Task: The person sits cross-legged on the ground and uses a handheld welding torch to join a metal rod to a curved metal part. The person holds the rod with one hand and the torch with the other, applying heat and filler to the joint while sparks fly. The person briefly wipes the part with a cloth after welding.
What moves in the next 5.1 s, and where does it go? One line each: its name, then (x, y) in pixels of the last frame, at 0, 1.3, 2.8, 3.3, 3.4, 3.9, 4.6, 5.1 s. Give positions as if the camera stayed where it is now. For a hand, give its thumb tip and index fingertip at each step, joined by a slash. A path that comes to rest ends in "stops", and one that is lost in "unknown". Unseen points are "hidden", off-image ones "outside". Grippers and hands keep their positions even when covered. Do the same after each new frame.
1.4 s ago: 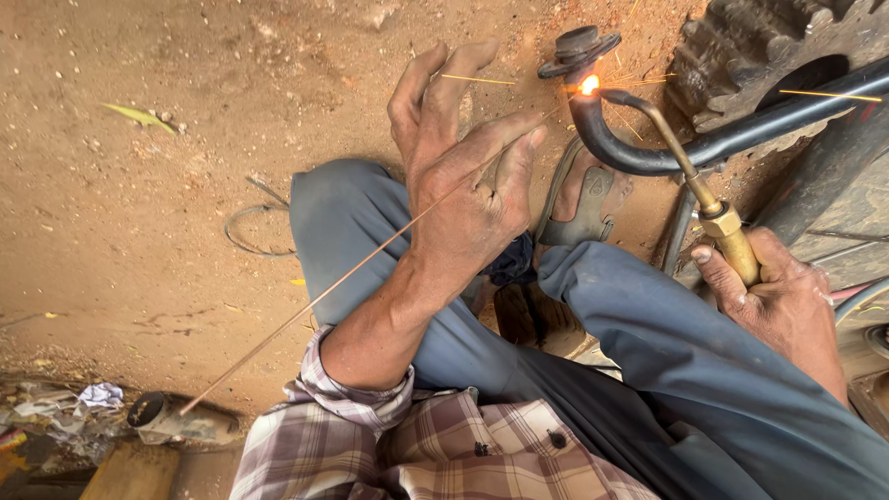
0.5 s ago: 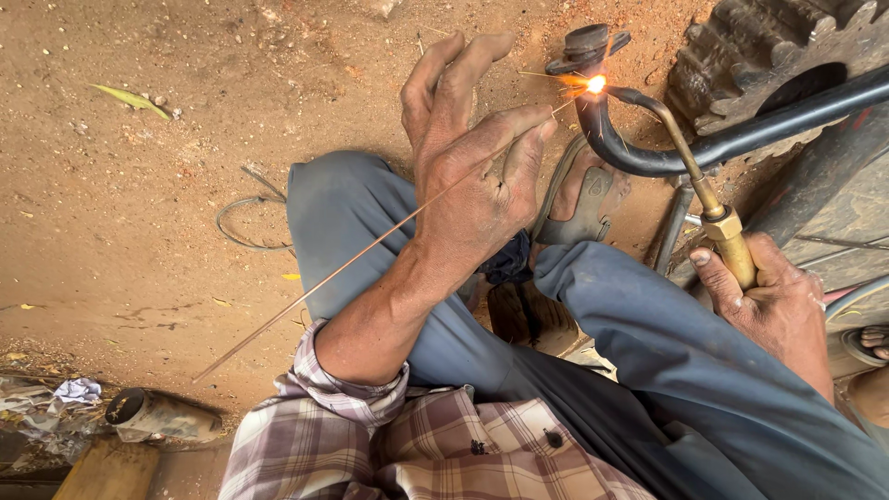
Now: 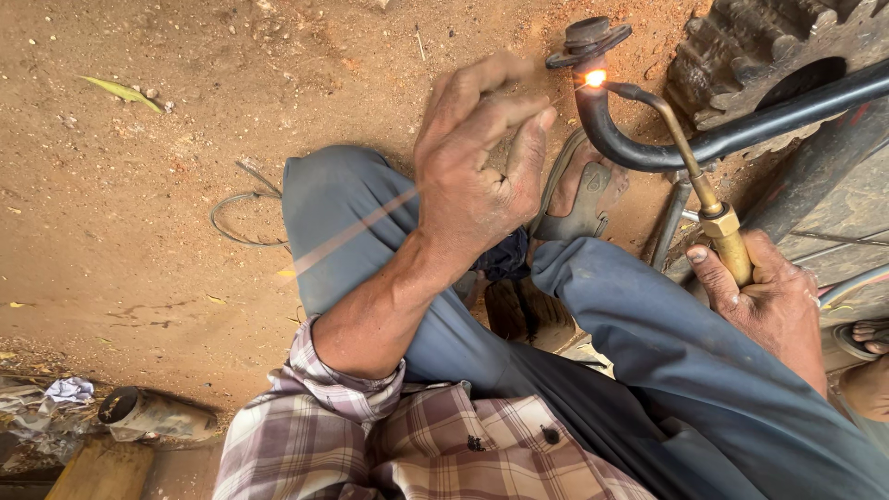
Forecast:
brass welding torch: (711, 208) (720, 212) (727, 212) (730, 213) (730, 212) (731, 209) stops
thin copper filler rod: (410, 196) (312, 91) (316, 100) (319, 102) (318, 102) (314, 101) stops
left hand: (545, 122)/(543, 108) (514, 70)/(495, 50) (516, 70)/(501, 49) (517, 67)/(504, 48) (517, 65)/(503, 45) stops
right hand: (692, 255)/(718, 261) (696, 252)/(723, 263) (701, 251)/(727, 256) (703, 249)/(732, 253) (702, 251)/(731, 255) (704, 248)/(734, 252) (710, 246)/(739, 254) (715, 244)/(746, 256)

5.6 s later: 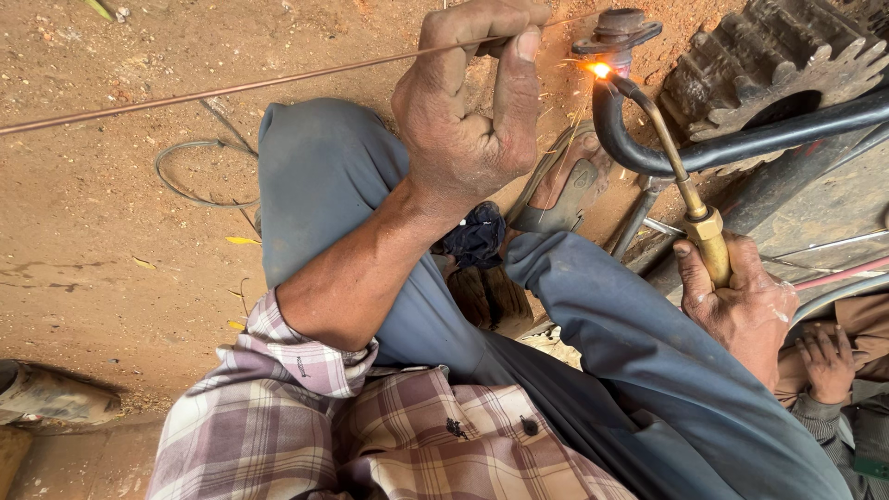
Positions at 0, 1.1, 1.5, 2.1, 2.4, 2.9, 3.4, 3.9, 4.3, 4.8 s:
brass welding torch: (697, 211) (666, 171) (662, 138) (637, 147) (635, 144) (636, 133) (645, 126) (640, 129) stops
thin copper filler rod: (297, 76) hidden hidden (284, 58) (281, 62) (273, 42) (265, 31) (259, 20) (259, 18) (256, 12)
left hand: (529, 39)/(519, 22) (350, 145)/(333, 131) (367, 64)/(340, 59) (354, 49)/(341, 45) (353, 47)/(335, 41) (344, 35)/(334, 26) (340, 26)/(331, 24) (344, 20)/(333, 18) (342, 17)/(332, 17) (336, 10)/(327, 6)
right hand: (682, 246)/(710, 256) (654, 240)/(701, 224) (658, 219)/(696, 193) (627, 221)/(673, 222) (622, 216)/(668, 219) (618, 214)/(671, 207) (631, 214)/(683, 232) (619, 216)/(670, 230) (611, 208)/(663, 203) (612, 203)/(665, 199)

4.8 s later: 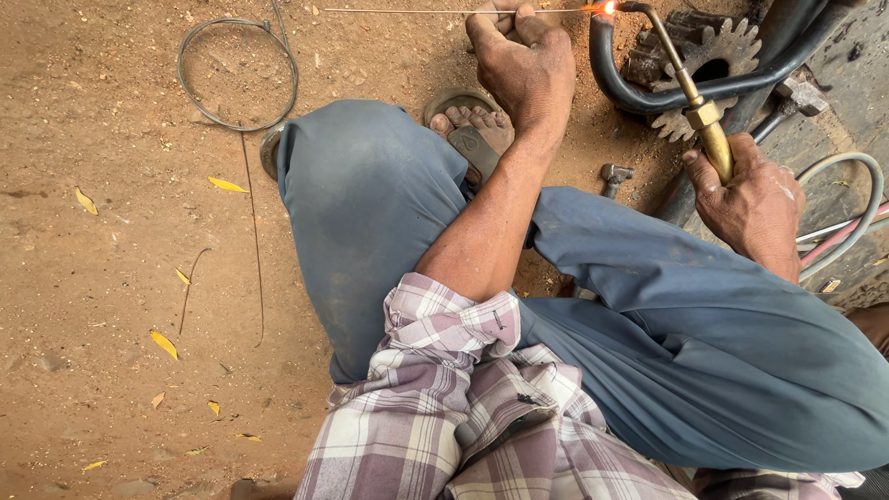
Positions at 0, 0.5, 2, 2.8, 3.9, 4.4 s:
left hand: (525, 10)/(515, 9) (531, 7)/(521, 4) (534, 4)/outside (535, 3)/outside (535, 0)/outside outside

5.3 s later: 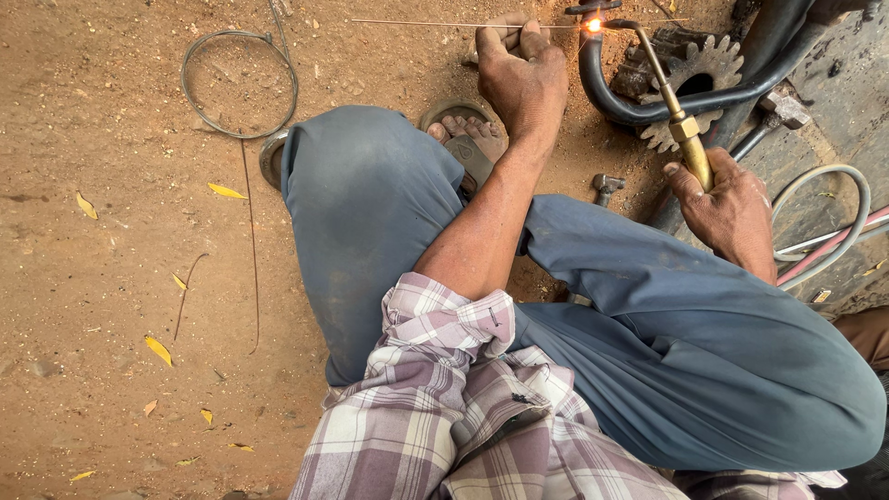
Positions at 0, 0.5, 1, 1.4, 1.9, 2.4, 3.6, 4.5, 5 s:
brass welding torch: (679, 119) (680, 122) (678, 119) (678, 117) (728, 99) (694, 77) (699, 73) stops
thin copper filler rod: (468, 25) (470, 25) (469, 26) (468, 27) (462, 24) hidden hidden (500, 3) outside
left hand: (532, 27)/(524, 19) (532, 28)/(522, 19) (531, 28)/(523, 18) (532, 30)/(522, 20) (514, 22)/(509, 24) (516, 7)/(492, 14) (516, 20)/(494, 2) (516, 4)/outside (519, 4)/outside
right hand: (670, 172)/(688, 174) (672, 171)/(690, 172) (671, 169)/(690, 174) (671, 169)/(690, 170) (738, 163)/(771, 171) (704, 133)/(746, 125) stops

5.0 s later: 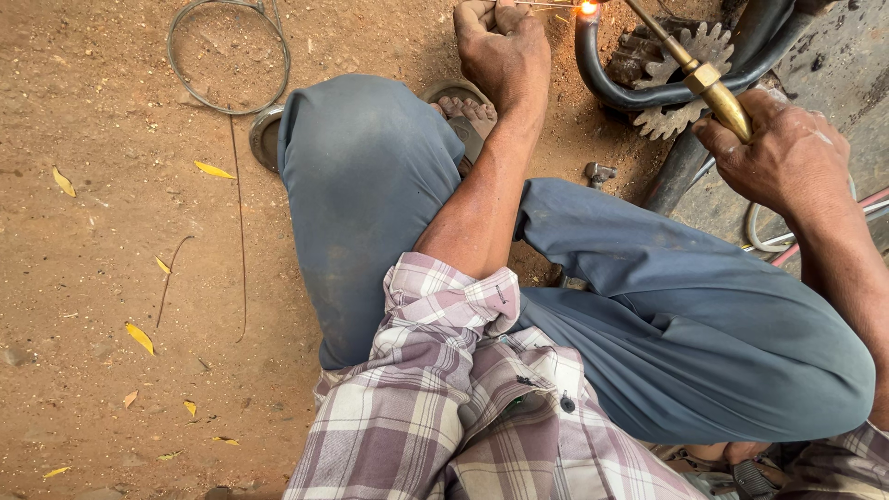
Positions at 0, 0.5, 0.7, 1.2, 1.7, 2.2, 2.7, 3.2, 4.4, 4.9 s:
brass welding torch: (694, 69) (693, 72) (694, 71) (695, 72) (692, 72) (692, 73) (697, 64) (694, 66) (678, 63) (670, 66)
thin copper filler rod: (493, 1) (485, 1) outside (480, 1) (477, 2) (480, 5) (477, 4) (479, 7) (438, 20) (409, 31)
left hand: (515, 6)/outside outside/(505, 3) (512, 1)/(506, 3) (518, 3)/(510, 5) (515, 5)/(509, 8) (519, 7)/(512, 10) (520, 5)/(515, 5) (519, 7)/(515, 7) (507, 20)/(502, 20) (506, 24)/(494, 25)
right hand: (704, 129)/(735, 125) (702, 129)/(735, 124) (703, 128)/(737, 122) (706, 127)/(742, 119) (703, 128)/(737, 121) (704, 127)/(739, 122) (706, 119)/(744, 112) (704, 123)/(739, 112) (691, 119)/(725, 109) (686, 119)/(717, 109)

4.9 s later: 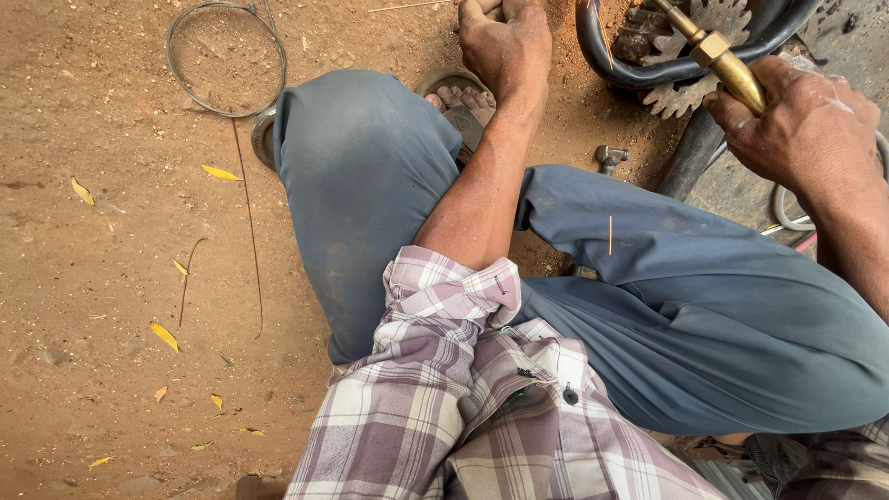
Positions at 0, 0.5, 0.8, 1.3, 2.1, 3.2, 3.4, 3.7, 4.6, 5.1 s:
thin copper filler rod: (417, 6) (422, 8) (422, 9) (439, 12) (451, 4) outside outside outside outside outside
left hand: outside outside outside (526, 1)/(509, 2) outside outside outside outside outside outside/(540, 2)

